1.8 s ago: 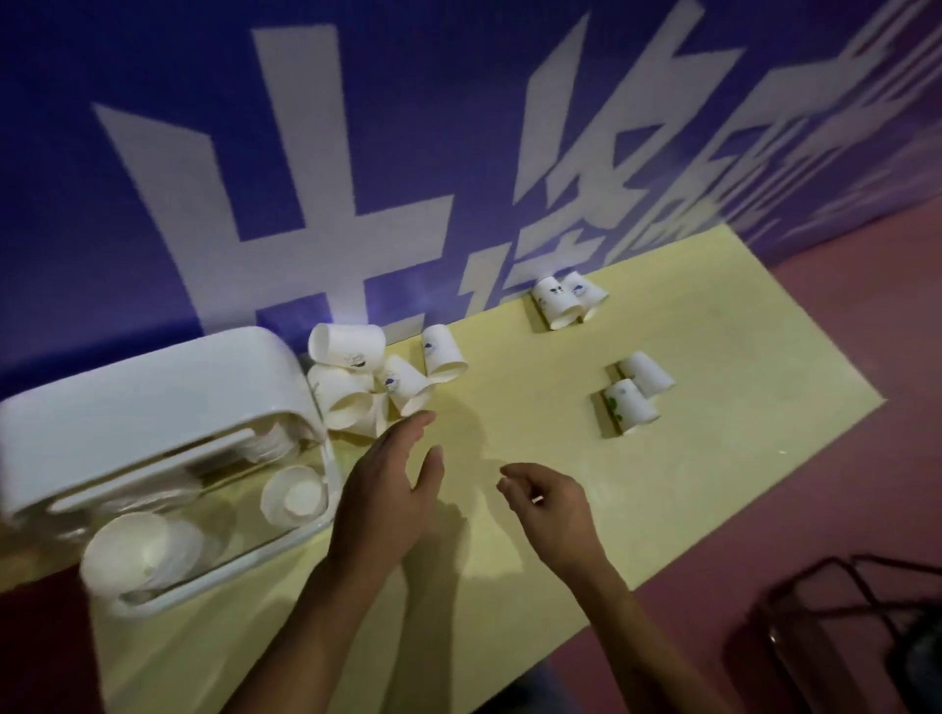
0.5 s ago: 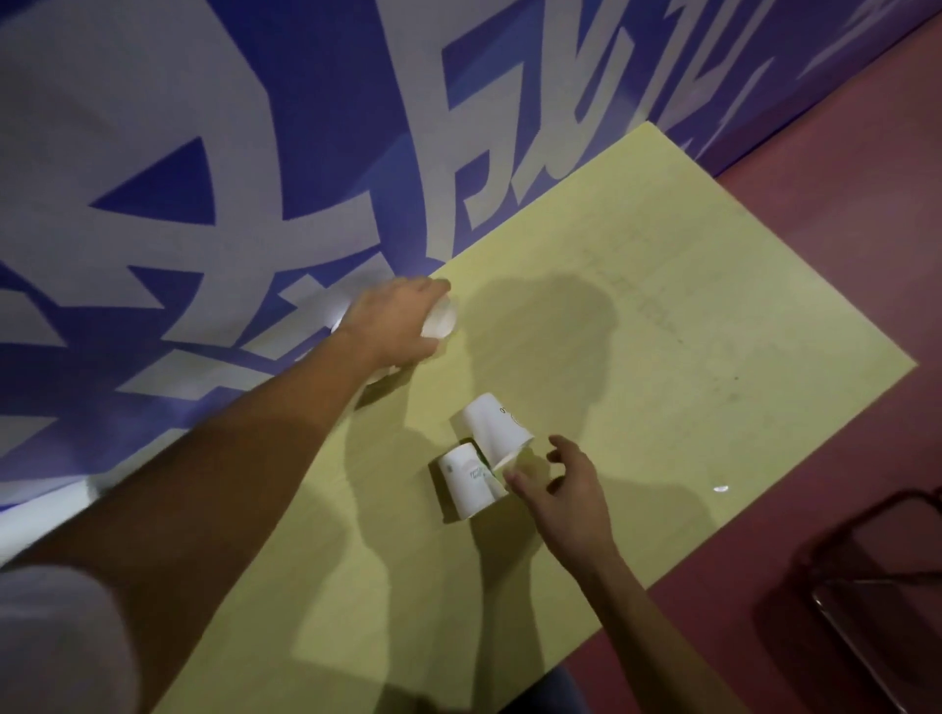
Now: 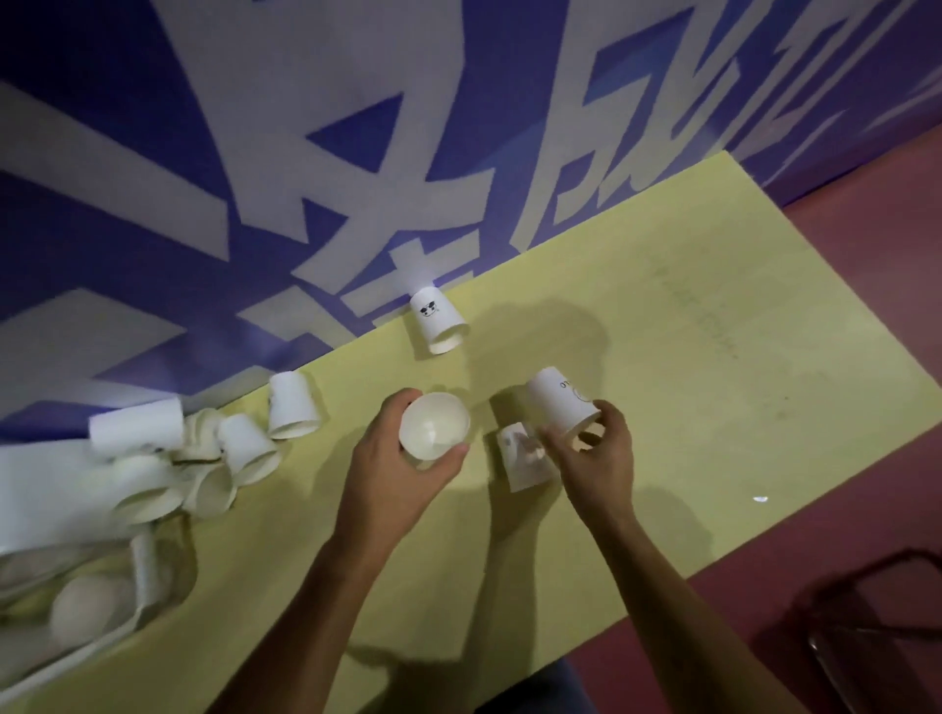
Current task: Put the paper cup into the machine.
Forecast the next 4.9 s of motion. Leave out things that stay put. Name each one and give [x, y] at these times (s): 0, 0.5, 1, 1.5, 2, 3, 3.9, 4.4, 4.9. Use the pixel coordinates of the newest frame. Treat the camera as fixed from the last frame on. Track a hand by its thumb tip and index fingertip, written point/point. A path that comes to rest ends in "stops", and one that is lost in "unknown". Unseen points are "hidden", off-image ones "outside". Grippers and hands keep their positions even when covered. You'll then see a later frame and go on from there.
white paper cup with blue logo: [434, 427] [24, 680] outside outside hidden hidden hidden hidden hidden
white paper cup with small print: [564, 403] [269, 557] [67, 677] [22, 668] [37, 634] [78, 612] stops
white paper cup with cartoon eyes: [439, 319] [439, 319] [439, 319] [439, 319] [439, 319] [439, 319] [445, 326] [383, 482] [89, 647]
white paper cup with green print: [523, 456] [523, 456] [523, 456] [523, 456] [523, 456] [523, 456] [523, 456] [523, 458] [229, 580]
left hand: [467, 448]/[419, 396] [175, 631]/[115, 576] outside [95, 632]/[51, 587] [10, 648]/[26, 610] [213, 563]/[219, 524] [441, 347]/[469, 314] [419, 498]/[365, 450] [137, 662]/[62, 612]
right hand: [541, 425]/[590, 402] [230, 601]/[286, 520] outside/[77, 630] outside/[16, 626] outside/[38, 596] [334, 608]/[311, 581] [547, 503]/[550, 481] [505, 485]/[542, 477] [165, 635]/[234, 547]

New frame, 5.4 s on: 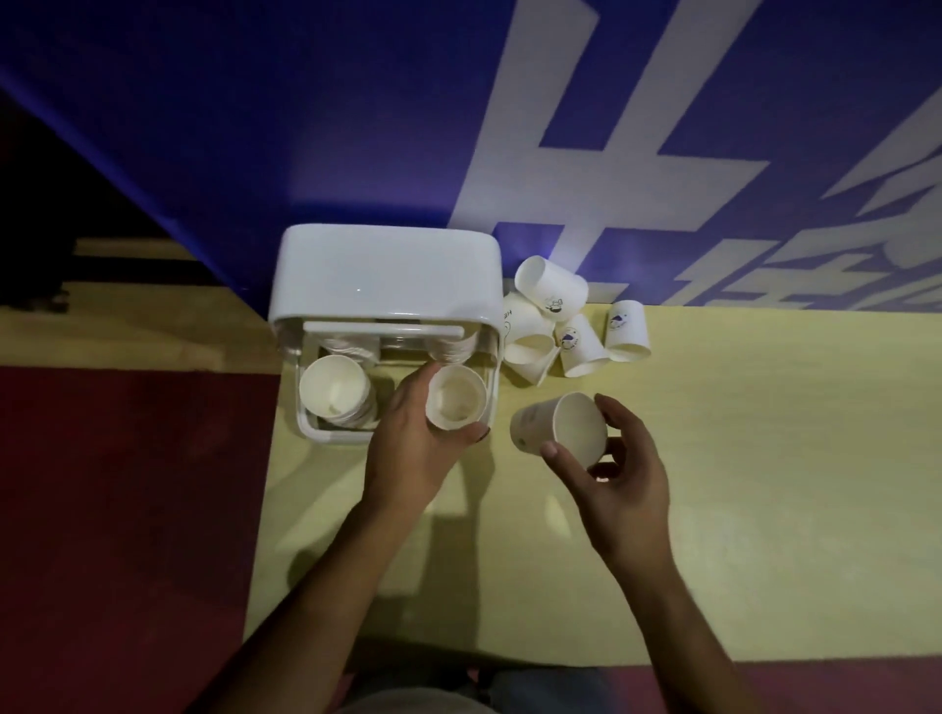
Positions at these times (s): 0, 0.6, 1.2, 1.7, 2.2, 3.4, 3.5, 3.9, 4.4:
white paper cup with green print: [561, 428] [491, 392] [459, 402] [454, 402] [455, 402] [455, 402] [455, 402] hidden hidden
white paper cup with blue logo: [627, 330] [627, 330] [627, 330] [627, 330] [627, 330] [765, 454] [754, 442] [620, 433] [570, 434]
white paper cup with blue logo: [580, 345] [580, 345] [580, 345] [580, 345] [580, 345] [617, 364] [631, 395] [514, 433] [455, 398]
left hand: [486, 426]/[442, 363] [467, 434]/[427, 362] [428, 387]/[437, 368] [432, 408]/[431, 381] [576, 423]/[571, 395] [646, 373]/[593, 366] [653, 399]/[601, 387] [519, 423]/[476, 386] [481, 419]/[442, 363]
right hand: [546, 446]/[594, 398] [464, 422]/[508, 361] [433, 426]/[466, 370] [457, 416]/[463, 366] [624, 334]/[654, 361] [775, 464]/[804, 445] [766, 452]/[791, 431] [648, 438]/[653, 404] [581, 439]/[608, 410]

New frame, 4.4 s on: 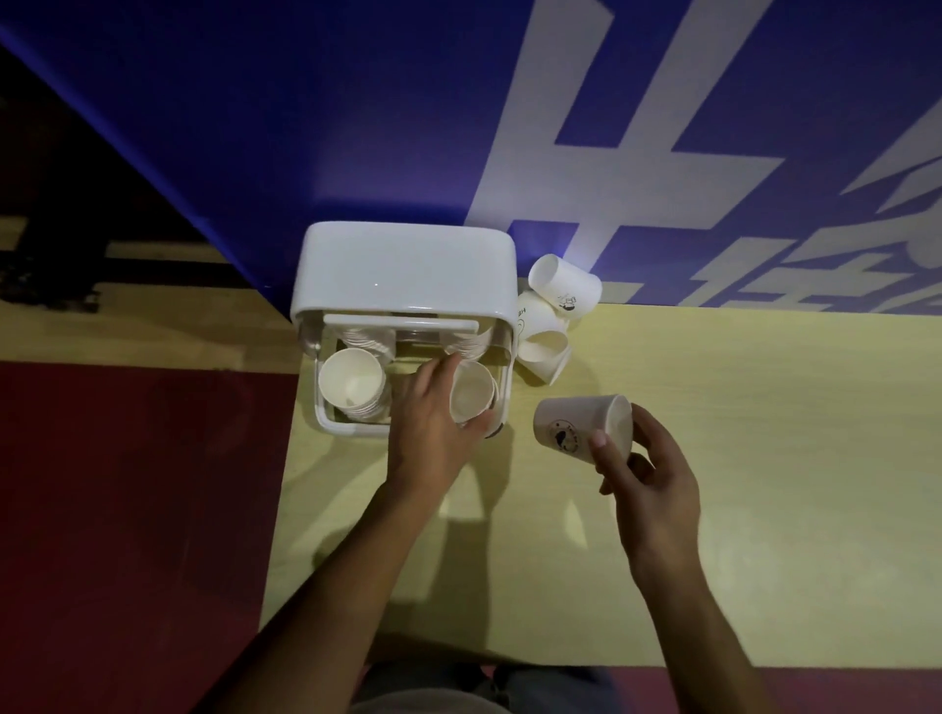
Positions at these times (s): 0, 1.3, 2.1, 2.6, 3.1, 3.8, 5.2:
white paper cup with blue logo: [583, 427] [469, 395] [471, 394] [471, 394] [471, 394] hidden hidden
white paper cup with dark round logo: [565, 286] [565, 286] [562, 287] [661, 379] [711, 423] [610, 417] [468, 388]
white paper cup with faint green print: [540, 328] [540, 328] [540, 328] [540, 328] [547, 327] [474, 393] hidden
left hand: [495, 412]/[457, 357] [449, 399]/[456, 369] [505, 450]/[504, 418] [593, 331]/[554, 373] [581, 319]/[535, 335] [519, 407]/[457, 369] [441, 383]/[448, 358]
right hand: [594, 430]/[621, 403] [453, 416]/[472, 355] [556, 327]/[580, 280] [662, 381]/[691, 358] [697, 426]/[720, 402] [609, 425]/[641, 391] [446, 418]/[472, 355]

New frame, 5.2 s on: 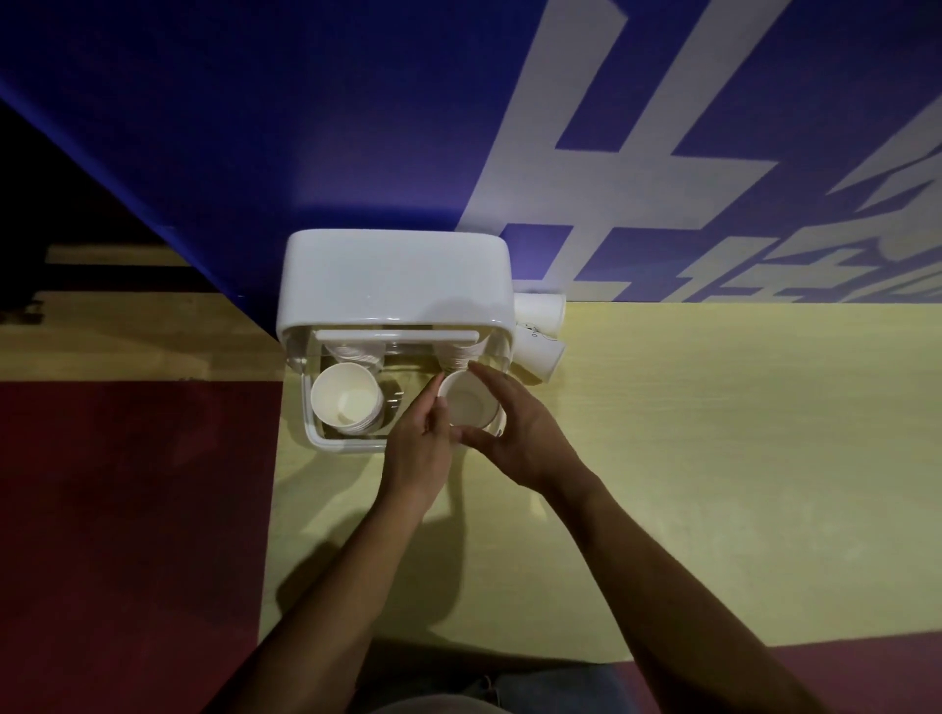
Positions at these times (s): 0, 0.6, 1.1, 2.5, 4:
white paper cup: [537, 352] [537, 352] [537, 352] [572, 406] hidden
white paper cup: [539, 312] [539, 312] [535, 312] [656, 413] [474, 398]
left hand: [441, 395]/[445, 368] [488, 415]/[481, 384] [568, 448]/[569, 424] [626, 434]/[573, 370] [444, 392]/[453, 366]
right hand: [449, 432]/[471, 364] [564, 388]/[557, 393] [542, 333]/[551, 298] [680, 430]/[700, 396] [450, 423]/[487, 370]

